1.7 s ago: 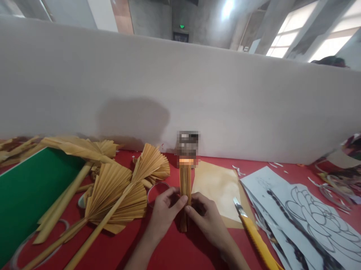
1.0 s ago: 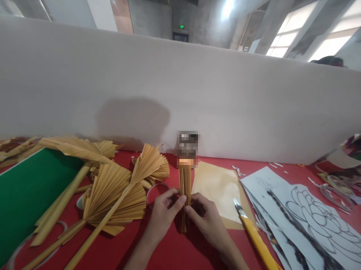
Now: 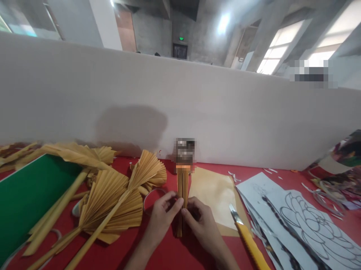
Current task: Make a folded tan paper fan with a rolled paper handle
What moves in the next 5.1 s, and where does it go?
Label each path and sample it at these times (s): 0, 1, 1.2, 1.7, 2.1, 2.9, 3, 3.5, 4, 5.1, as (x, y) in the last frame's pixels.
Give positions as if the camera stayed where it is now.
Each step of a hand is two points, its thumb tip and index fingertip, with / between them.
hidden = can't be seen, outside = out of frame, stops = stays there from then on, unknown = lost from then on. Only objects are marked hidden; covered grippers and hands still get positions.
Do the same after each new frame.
left hand: (184, 199)/(183, 201) (184, 201)/(185, 203) (186, 203)/(186, 202) (185, 202)/(186, 202) (186, 205)/(184, 208) (183, 202)/(183, 204) (183, 202)/(183, 205) (187, 205)/(186, 207) (187, 203)/(185, 211) (186, 202)/(184, 208)

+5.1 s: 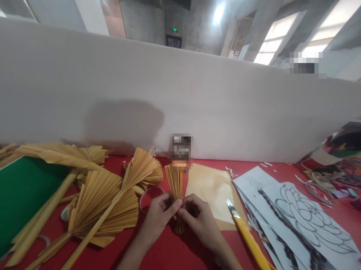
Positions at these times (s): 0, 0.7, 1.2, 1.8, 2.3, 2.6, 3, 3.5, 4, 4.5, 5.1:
pleated tan paper strip: (178, 197) (176, 196) (176, 197) (175, 194) (174, 190) stops
left hand: (183, 199)/(181, 205) (181, 196)/(177, 204) (181, 196)/(178, 204) (181, 196)/(181, 200) (179, 194)/(180, 196) (180, 194)/(181, 199) (181, 194)/(180, 198) (179, 192)/(179, 197) (178, 193)/(181, 189) (178, 193)/(181, 192) (179, 195)/(180, 200)
right hand: (179, 207)/(180, 209) (191, 148)/(190, 147) (186, 139)/(186, 146) (186, 199)/(183, 191) (180, 202)/(177, 192) (184, 197)/(179, 191) (187, 195)/(182, 188) (190, 195)/(189, 183) (186, 198)/(183, 187) (181, 200)/(179, 193) (181, 200)/(179, 193)

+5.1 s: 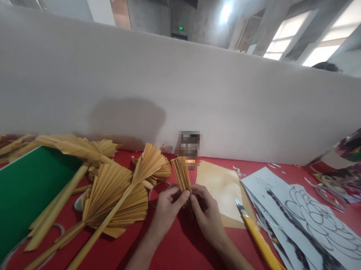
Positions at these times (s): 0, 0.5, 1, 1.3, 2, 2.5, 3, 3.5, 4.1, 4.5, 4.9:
pleated tan paper strip: (185, 187) (183, 189) (185, 188) (185, 188) (182, 185) (183, 191) (186, 252) (183, 241) (194, 259) (201, 255) (202, 255)
left hand: (190, 191)/(189, 197) (189, 190)/(192, 190) (189, 190)/(191, 192) (190, 192)/(191, 195) (189, 191)/(188, 191) (194, 201)/(191, 192) outside/(199, 245) (198, 254)/(191, 233) outside/(190, 249) (175, 261)/(177, 257) (178, 261)/(179, 259)
right hand: (192, 196)/(189, 189) (196, 192)/(195, 184) (194, 193)/(193, 187) (192, 194)/(190, 190) (187, 204)/(182, 193) (193, 209)/(186, 201) outside/(194, 261) (204, 256)/(193, 249) (212, 255)/(207, 259) (230, 252)/(230, 260) (229, 253)/(228, 257)

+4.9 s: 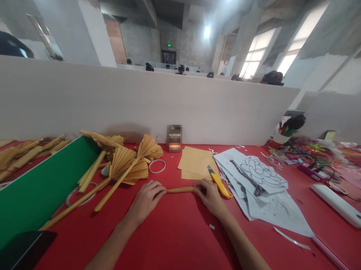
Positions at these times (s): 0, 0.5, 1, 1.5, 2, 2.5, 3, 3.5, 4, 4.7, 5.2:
pleated tan paper strip: (180, 190) (177, 191) (177, 193) (179, 193) (179, 193) (180, 193) (176, 186) (175, 190) (171, 193) (175, 195) (174, 195)
left hand: (165, 191)/(166, 193) (156, 194)/(162, 196) (168, 206)/(174, 193) (167, 209)/(172, 192) (166, 208)/(170, 191) (166, 203)/(171, 191) (169, 191)/(169, 179) (164, 190)/(164, 187) (157, 183)/(161, 180) (167, 198)/(171, 191) (167, 196)/(171, 192)
right hand: (196, 189)/(195, 190) (195, 192)/(194, 195) (183, 204)/(179, 189) (188, 205)/(185, 189) (191, 204)/(191, 187) (193, 195)/(189, 189) (189, 187)/(187, 174) (186, 192)/(184, 193) stops

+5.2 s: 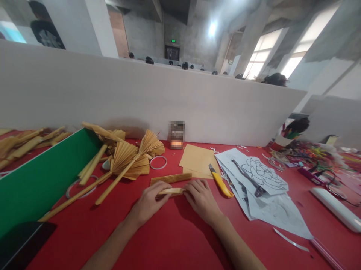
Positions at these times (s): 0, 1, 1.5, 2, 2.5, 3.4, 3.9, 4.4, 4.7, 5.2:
pleated tan paper strip: (175, 192) (180, 192) (184, 189) (182, 193) (187, 190) (180, 194) (181, 192) (180, 190) (181, 192) (174, 196)
thin white tape roll: (159, 162) (179, 173) (173, 183) (173, 184) (172, 182) (171, 181) (172, 183) (173, 183) (175, 186) (176, 186)
left hand: (169, 192)/(172, 189) (176, 176)/(178, 178) (176, 192)/(179, 186) (176, 191)/(179, 189) (176, 192)/(179, 191) (175, 190)/(178, 189) (175, 192)/(177, 194) (176, 193)/(180, 193) (178, 194)/(182, 195) (78, 184)/(68, 193)
right hand: (186, 191)/(183, 191) (187, 191)/(184, 178) (183, 196)/(176, 185) (189, 189)/(188, 190) (186, 192)/(188, 177) (187, 192)/(182, 192) (191, 188)/(186, 180) (184, 193)/(180, 188) (185, 193)/(180, 191) (183, 196)/(178, 197)

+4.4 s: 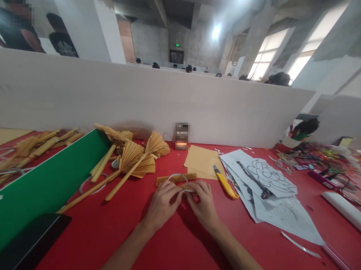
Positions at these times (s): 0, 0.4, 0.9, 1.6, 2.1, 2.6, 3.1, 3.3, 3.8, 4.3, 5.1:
pleated tan paper strip: (185, 189) (185, 192) (179, 195) (180, 194) (179, 194) (183, 192) (185, 192) (185, 191) (184, 190) (186, 190) (187, 192)
thin white tape roll: (178, 182) (179, 185) (180, 185) (181, 183) (181, 184) (183, 189) (176, 184) (175, 187) (177, 187) (175, 182) (159, 169)
thin white tape ring: (94, 184) (94, 184) (94, 184) (139, 154) (167, 173) (199, 165) stops
left hand: (181, 192)/(185, 193) (183, 193)/(187, 194) (90, 181)/(82, 189) (131, 156)/(126, 154) (159, 175)/(155, 174) (177, 193)/(181, 185) (178, 193)/(180, 195) (179, 194)/(182, 194) (178, 194)/(179, 200) (171, 184)/(172, 189) (174, 195)/(176, 195)
right hand: (189, 192)/(185, 187) (190, 192)/(184, 190) (187, 196)/(183, 196) (188, 195)/(184, 196) (187, 195)/(184, 195) (188, 194)/(183, 192) (187, 194)/(184, 193) (186, 195)/(183, 194) (186, 195)/(184, 199) (187, 199)/(182, 203) (187, 196)/(181, 182)

